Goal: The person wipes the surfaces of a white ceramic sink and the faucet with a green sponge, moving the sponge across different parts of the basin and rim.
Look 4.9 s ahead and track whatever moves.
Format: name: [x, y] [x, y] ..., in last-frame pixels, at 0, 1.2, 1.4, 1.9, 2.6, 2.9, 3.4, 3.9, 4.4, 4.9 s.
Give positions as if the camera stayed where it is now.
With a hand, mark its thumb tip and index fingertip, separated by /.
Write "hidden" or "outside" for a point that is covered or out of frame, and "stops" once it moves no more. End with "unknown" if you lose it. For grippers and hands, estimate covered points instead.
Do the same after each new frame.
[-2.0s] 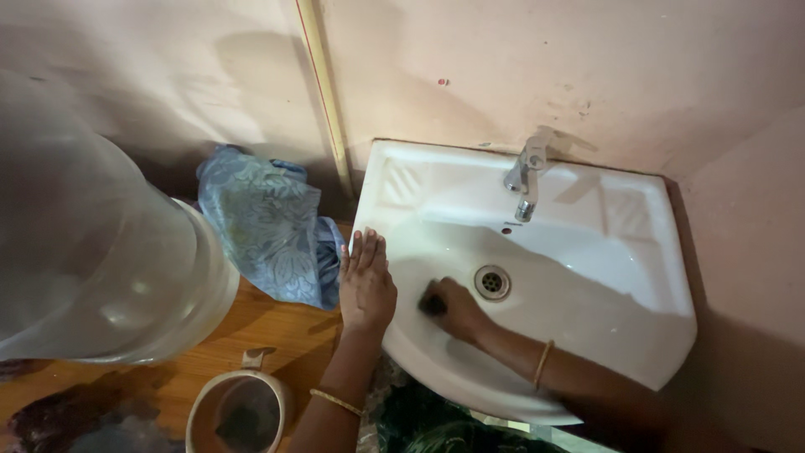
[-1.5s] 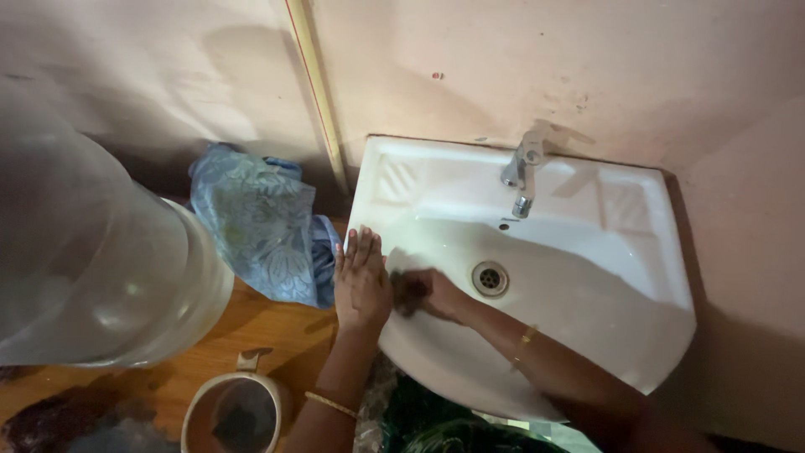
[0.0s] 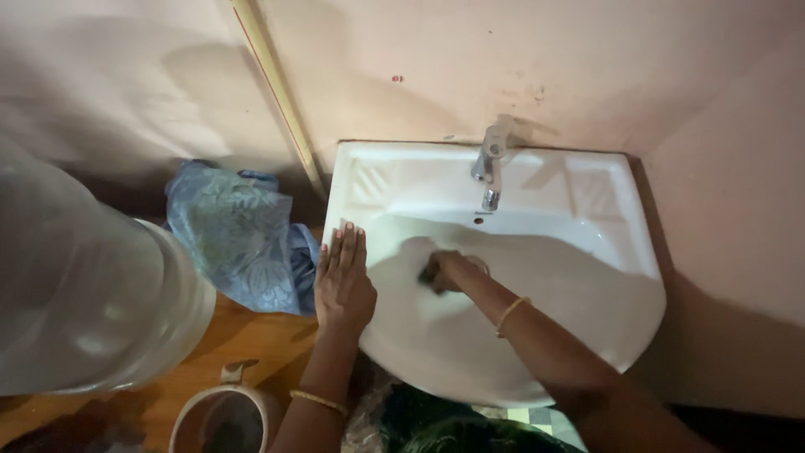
green scouring sponge: [430, 274] [531, 275] [432, 314] [477, 287] [535, 252] [478, 224] [495, 213] [542, 227] [516, 248] [523, 291]
left hand: [358, 276]/[356, 232] [377, 271]/[371, 229] [405, 299]/[401, 263] [423, 311]/[419, 282] [424, 313]/[420, 285] [424, 311]/[418, 285] [424, 310]/[417, 283] [426, 309]/[418, 282] [427, 311]/[420, 283] [423, 310]/[417, 293]
right hand: [426, 293]/[423, 282] [522, 297]/[528, 284] [451, 332]/[453, 319] [535, 287]/[535, 282] [531, 262]/[538, 259] [483, 232]/[492, 222] [499, 220]/[506, 213] [545, 232]/[549, 227] [524, 264]/[524, 259] [551, 301]/[556, 294]

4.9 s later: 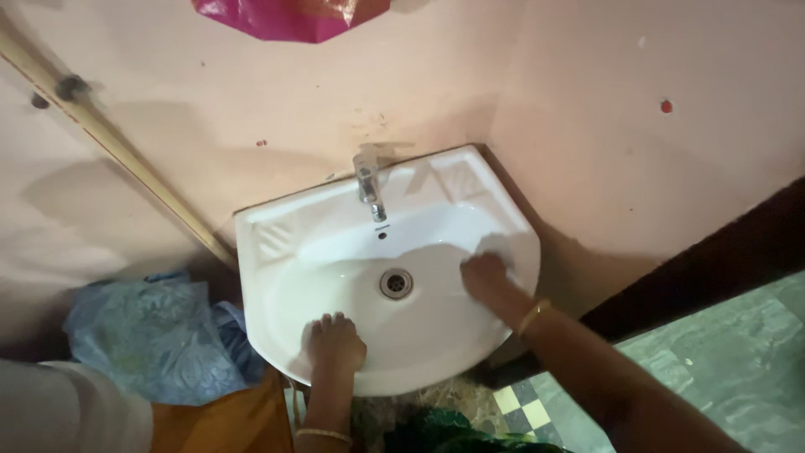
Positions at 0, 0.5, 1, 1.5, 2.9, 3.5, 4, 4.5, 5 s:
green scouring sponge: [439, 286] [458, 327] [468, 321] [474, 244] [495, 244] [450, 179] [453, 178] [476, 207] [499, 255]
left hand: [353, 338]/[345, 326] [449, 336]/[445, 330] [472, 336]/[459, 309] [497, 259]/[477, 240] [509, 265]/[496, 238] [470, 190]/[451, 169] [473, 193]/[453, 167] [494, 226]/[477, 196] [518, 278]/[498, 247]
right hand: [466, 285]/[468, 278] [489, 288]/[479, 277] [494, 226]/[489, 206] [500, 220]/[492, 198] [517, 209]/[506, 191] [508, 218]/[506, 198] [505, 219]/[503, 199] [513, 213]/[508, 193] [487, 230]/[486, 203]

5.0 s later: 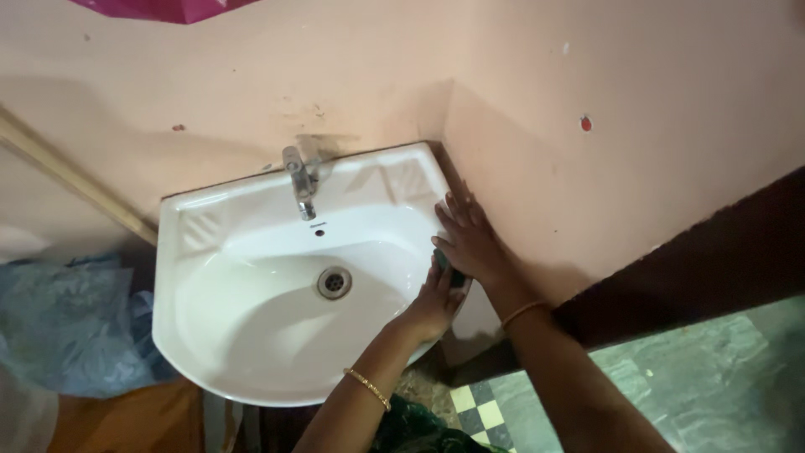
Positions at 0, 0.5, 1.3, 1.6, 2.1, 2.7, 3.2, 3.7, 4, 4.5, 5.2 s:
green scouring sponge: [445, 266] [401, 347] [446, 252] [434, 256] [363, 358] hidden hidden hidden hidden [232, 393] [250, 386]
left hand: [462, 293]/[447, 256] [409, 380]/[401, 339] [470, 290]/[454, 253] [466, 288]/[442, 255] [358, 380]/[349, 361] [247, 341]/[209, 311] [227, 340]/[183, 318] [121, 390]/[123, 361] [119, 394]/[125, 365] [125, 413]/[131, 387] [155, 385]/[150, 357]
right hand: [434, 239]/[435, 209] [395, 316]/[396, 308] [468, 217]/[464, 197] [439, 233]/[437, 205] [362, 343]/[364, 339] [364, 374]/[355, 353] [346, 401]/[324, 363] [209, 370]/[221, 333] [315, 377]/[313, 347] [249, 418]/[228, 391] [261, 404]/[254, 398]

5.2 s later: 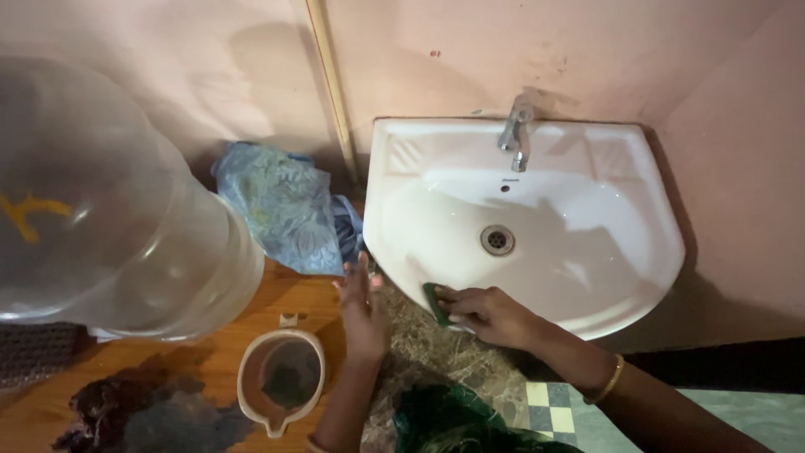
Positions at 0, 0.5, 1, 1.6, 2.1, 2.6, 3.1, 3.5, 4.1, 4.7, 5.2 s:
green scouring sponge: [438, 303] [374, 200] [376, 171] [441, 150] [392, 146] [435, 154] [418, 183] [394, 146] [385, 167] [398, 188] [393, 170]
left hand: [374, 275]/[360, 252] [394, 245]/[358, 221] [390, 255]/[366, 225] stops
right hand: [447, 321]/[437, 314] [383, 220]/[368, 203] [385, 185]/[375, 167] [434, 171]/[438, 145] [374, 175]/[389, 144] [416, 184]/[426, 151] [414, 215]/[408, 180] [381, 169]/[389, 142] [394, 180]/[383, 166] [402, 183]/[398, 173] [396, 187]/[391, 160]

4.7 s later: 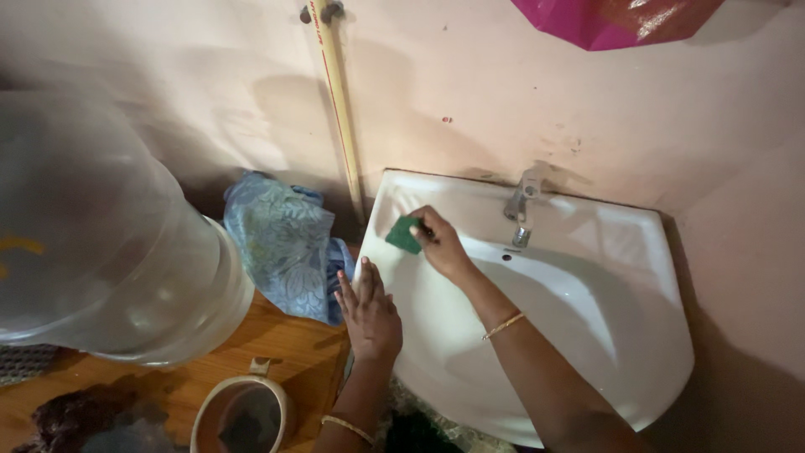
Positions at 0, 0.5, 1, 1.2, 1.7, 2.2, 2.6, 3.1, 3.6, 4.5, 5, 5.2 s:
green scouring sponge: [406, 234] [406, 214] [448, 222] [431, 209] [486, 230] [561, 232] [623, 234] [614, 231] [645, 285] [497, 409] [406, 343] [459, 385]
left hand: [387, 298]/[368, 263] [385, 298]/[367, 263] [385, 294]/[367, 261] [386, 295]/[368, 261] [381, 303]/[385, 266] [379, 302]/[385, 266] [379, 300]/[383, 266] [376, 297]/[381, 268] [381, 297]/[381, 265] [408, 305]/[385, 274] [362, 293]/[358, 265] [359, 291]/[354, 264]
right hand: [411, 230]/[409, 220] [406, 231]/[405, 204] [418, 244]/[446, 210] [410, 232]/[431, 199] [463, 258]/[490, 220] [495, 242]/[526, 215] [573, 237]/[611, 221] [572, 246]/[608, 219] [601, 306]/[648, 272] [499, 420]/[483, 392] [405, 354]/[396, 339] [453, 390]/[446, 382]

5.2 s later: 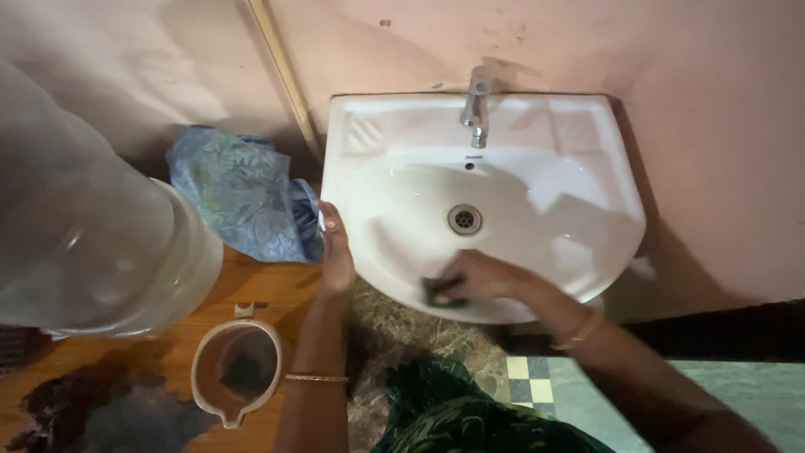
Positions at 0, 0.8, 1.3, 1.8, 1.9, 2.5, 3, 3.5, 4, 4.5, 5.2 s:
green scouring sponge: [441, 293] [446, 290] [360, 223] [341, 181] [340, 179] [359, 183] [383, 194] [388, 221] [451, 289] [375, 241] [367, 219]
left hand: [329, 220]/[323, 200] [337, 213]/[323, 196] [350, 218]/[320, 197] [351, 221]/[317, 202] [358, 221]/[323, 202] [372, 225]/[342, 203] [361, 242]/[343, 206] [355, 243]/[338, 205] [357, 245]/[342, 207] stops
right hand: [436, 298]/[430, 293] [438, 295]/[433, 291] [370, 253]/[352, 242] [351, 203]/[332, 188] [347, 202]/[332, 186] [360, 217]/[352, 184] [397, 230]/[377, 192] [415, 246]/[381, 220] [465, 286]/[444, 293] [397, 252]/[374, 246] [372, 227]/[360, 222]

